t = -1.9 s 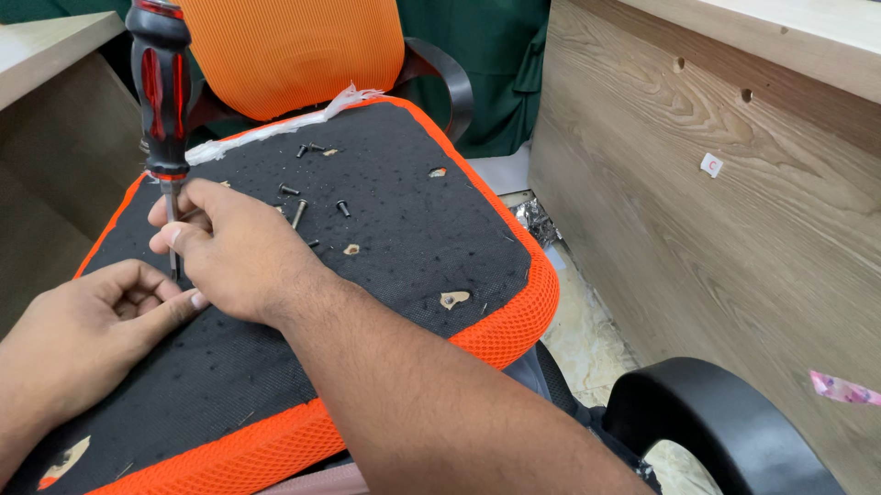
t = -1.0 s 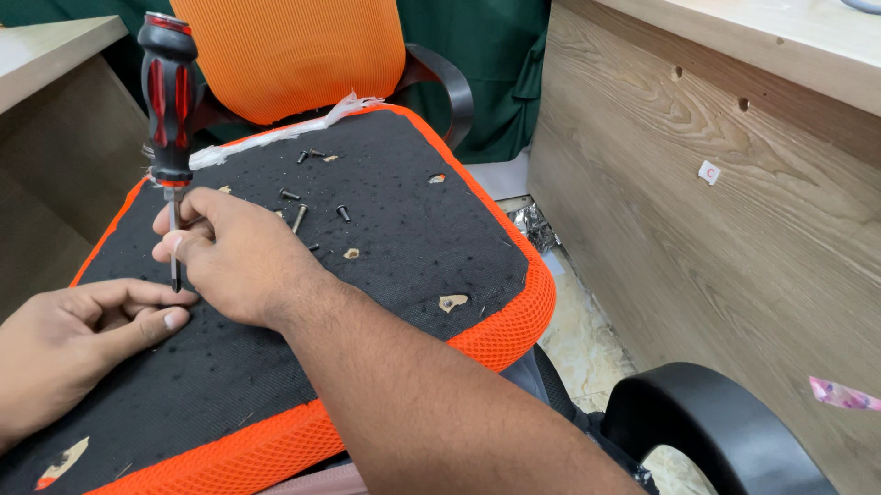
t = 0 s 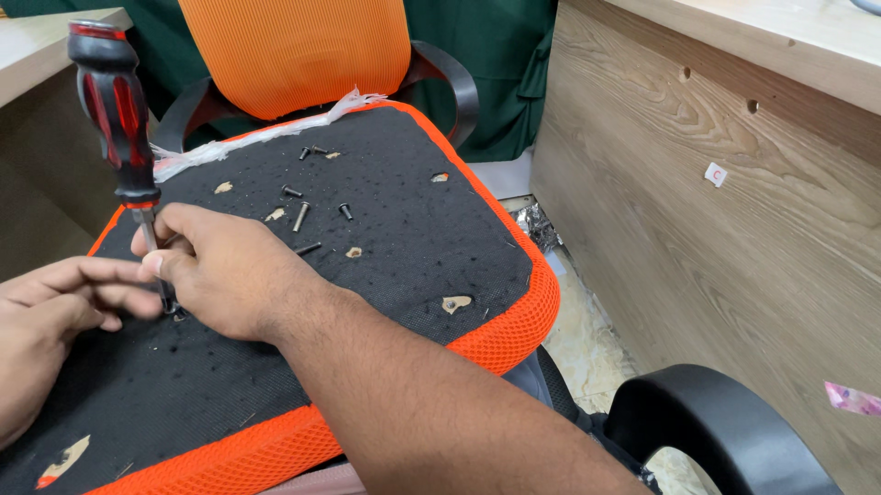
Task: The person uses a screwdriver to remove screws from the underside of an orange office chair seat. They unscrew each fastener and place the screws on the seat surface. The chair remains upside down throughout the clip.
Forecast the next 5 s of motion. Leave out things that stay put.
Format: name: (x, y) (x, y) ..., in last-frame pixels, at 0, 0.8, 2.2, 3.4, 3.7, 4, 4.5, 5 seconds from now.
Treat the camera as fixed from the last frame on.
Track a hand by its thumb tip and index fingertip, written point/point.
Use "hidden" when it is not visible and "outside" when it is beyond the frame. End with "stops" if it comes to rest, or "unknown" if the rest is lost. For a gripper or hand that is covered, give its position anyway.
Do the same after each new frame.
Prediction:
red and black screwdriver: (132, 165) (140, 163) (136, 152) (97, 162) (104, 166) (176, 136) (171, 136) (129, 214)
left hand: (96, 306)/(151, 270) (132, 298)/(154, 267) (164, 315)/(164, 304) (152, 301)/(161, 299) (158, 312)/(179, 294) (169, 312)/(179, 296) (172, 321)/(177, 306) (170, 315)/(161, 312)
right hand: (149, 256)/(147, 251) (151, 259)/(154, 250) (144, 250)/(155, 243) (138, 260)/(135, 245) (135, 258)/(137, 247) (164, 222)/(176, 225) (178, 210)/(183, 227) (185, 242)/(193, 246)

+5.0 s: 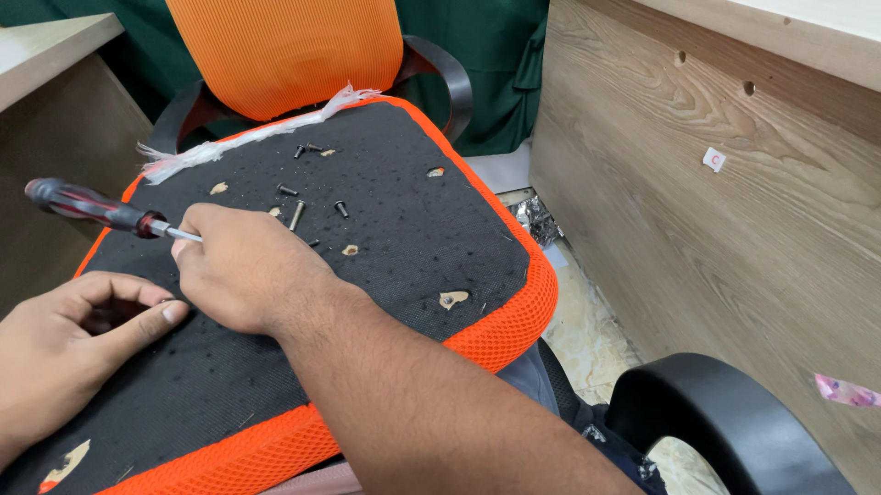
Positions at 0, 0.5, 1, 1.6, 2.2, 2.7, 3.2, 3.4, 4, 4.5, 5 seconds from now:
red and black screwdriver: (121, 216) (123, 244) (122, 243) (141, 263) (117, 290) (99, 297) stops
left hand: (168, 317)/(159, 314) (150, 301)/(169, 282) (174, 318)/(177, 309) (169, 300)/(152, 305) (151, 286)/(145, 292) (142, 285)/(140, 292) (141, 284)/(138, 293) (142, 282)/(141, 290) (140, 283)/(141, 286) (144, 282)/(145, 295) (141, 285)/(144, 294)
right hand: (178, 243)/(187, 247) (186, 265)/(189, 260) (184, 262)/(188, 259) (193, 297)/(199, 281) (181, 299)/(171, 266) (172, 321)/(149, 301) (157, 315)/(172, 296) (155, 327)/(181, 296) (157, 316)/(171, 294) (171, 316)/(150, 299) (168, 320)/(145, 302)

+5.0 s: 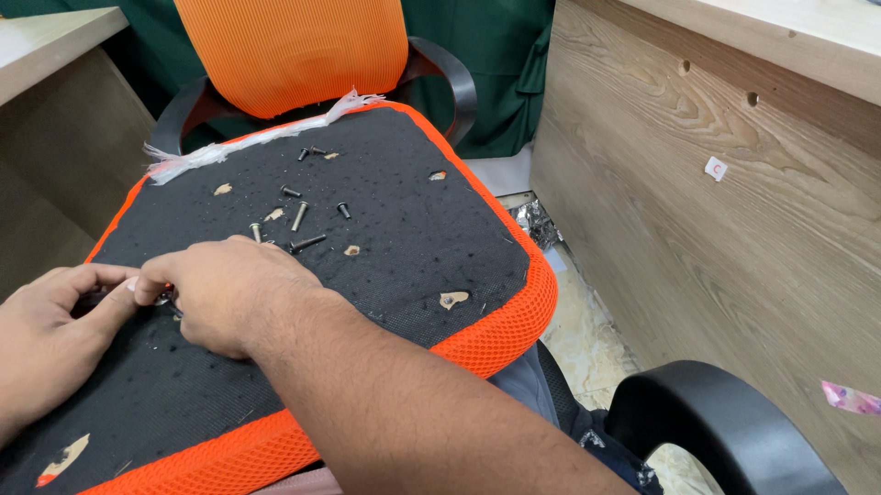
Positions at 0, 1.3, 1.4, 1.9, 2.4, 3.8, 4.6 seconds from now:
red and black screwdriver: (96, 296) (102, 297) (100, 298) (109, 299) (110, 299) (166, 283) (169, 284)
right hand: (171, 318)/(149, 300) (153, 307)/(155, 304) (160, 305)/(150, 304) (167, 306)/(166, 290) (170, 307)/(156, 297) (171, 320)/(201, 305) (174, 320)/(204, 309)

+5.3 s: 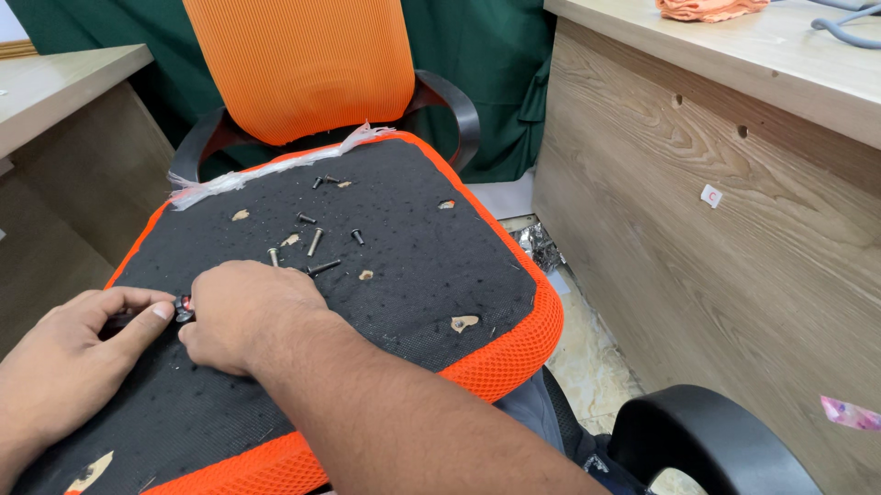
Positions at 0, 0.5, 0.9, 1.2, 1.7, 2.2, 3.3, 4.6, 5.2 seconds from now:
red and black screwdriver: (179, 305) (182, 305) (173, 305) (173, 305) (123, 317) (173, 303) (160, 308) (186, 265) (261, 259)
black screw: (184, 316) (186, 316) (184, 315) (183, 314) (169, 324) hidden (354, 255) hidden hidden
left hand: (166, 307)/(166, 313) (165, 310)/(164, 316) (166, 310)/(159, 312) (163, 310)/(159, 312) (162, 307)/(159, 311) (175, 321)/(155, 318) (169, 325)/(161, 296) (203, 266)/(199, 255) (303, 268)/(278, 243)
right hand: (183, 342)/(217, 327) (178, 346)/(208, 316) (169, 333)/(198, 319) (172, 333)/(193, 310) (168, 335)/(174, 318) (196, 317)/(216, 301) (358, 269)/(348, 259) (336, 286)/(327, 251) (302, 248)/(309, 265)

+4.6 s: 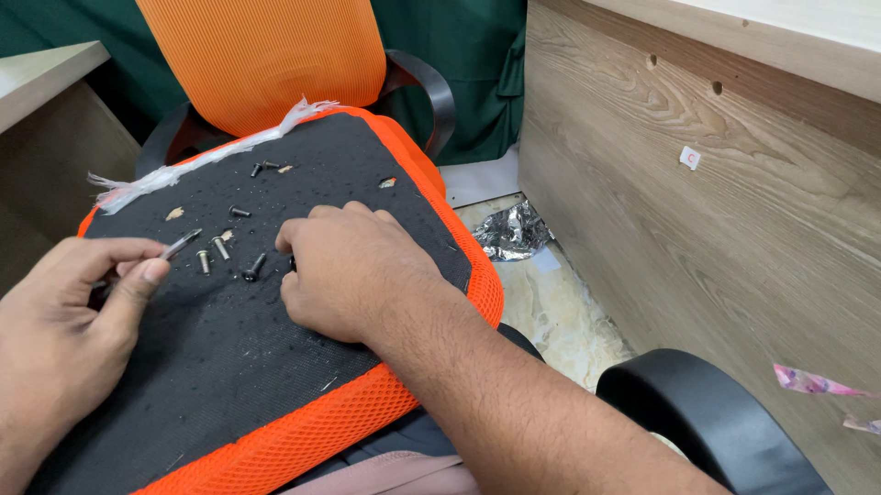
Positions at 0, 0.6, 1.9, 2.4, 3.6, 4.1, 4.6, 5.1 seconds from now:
red and black screwdriver: (143, 267) (217, 255) (365, 95) (360, 102) (334, 117) (283, 128) (283, 136) (235, 156)
black screw: hidden hidden hidden (309, 270) (285, 290) (288, 281) hidden hidden
left hand: (161, 267)/(156, 256) (265, 263)/(237, 238) (306, 261)/(305, 257) (307, 276)/(315, 263) (277, 283)/(271, 297) (288, 290)/(299, 269) (297, 281)/(294, 278) (285, 283)/(276, 284)
right hand: (300, 279)/(291, 243) (257, 242)/(271, 259) (348, 141)/(332, 151) (339, 146)/(326, 163) (313, 182)/(308, 189) (298, 200)/(288, 203) (287, 206)/(282, 213) (253, 232)/(263, 232)

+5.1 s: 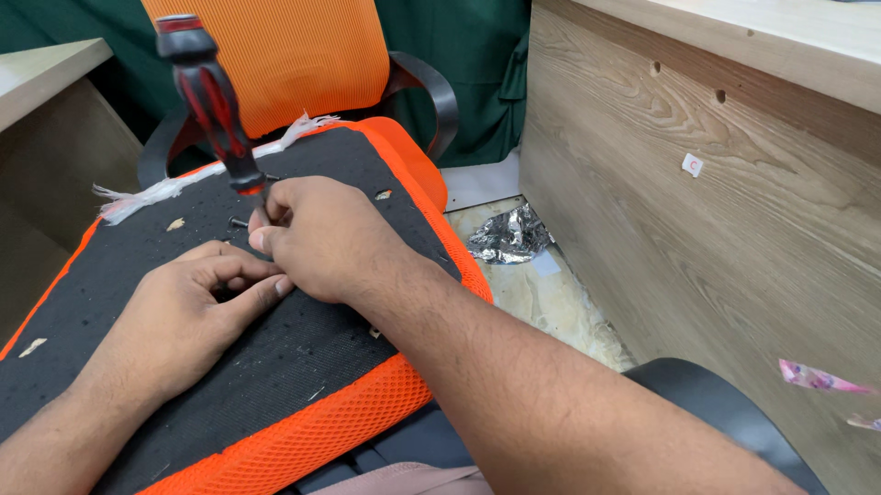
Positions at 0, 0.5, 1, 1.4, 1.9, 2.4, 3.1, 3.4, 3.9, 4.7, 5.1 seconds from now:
red and black screwdriver: (238, 159) (237, 158) (230, 161) (205, 169) (240, 159) (228, 165) (229, 163) (250, 153) (240, 162) stops

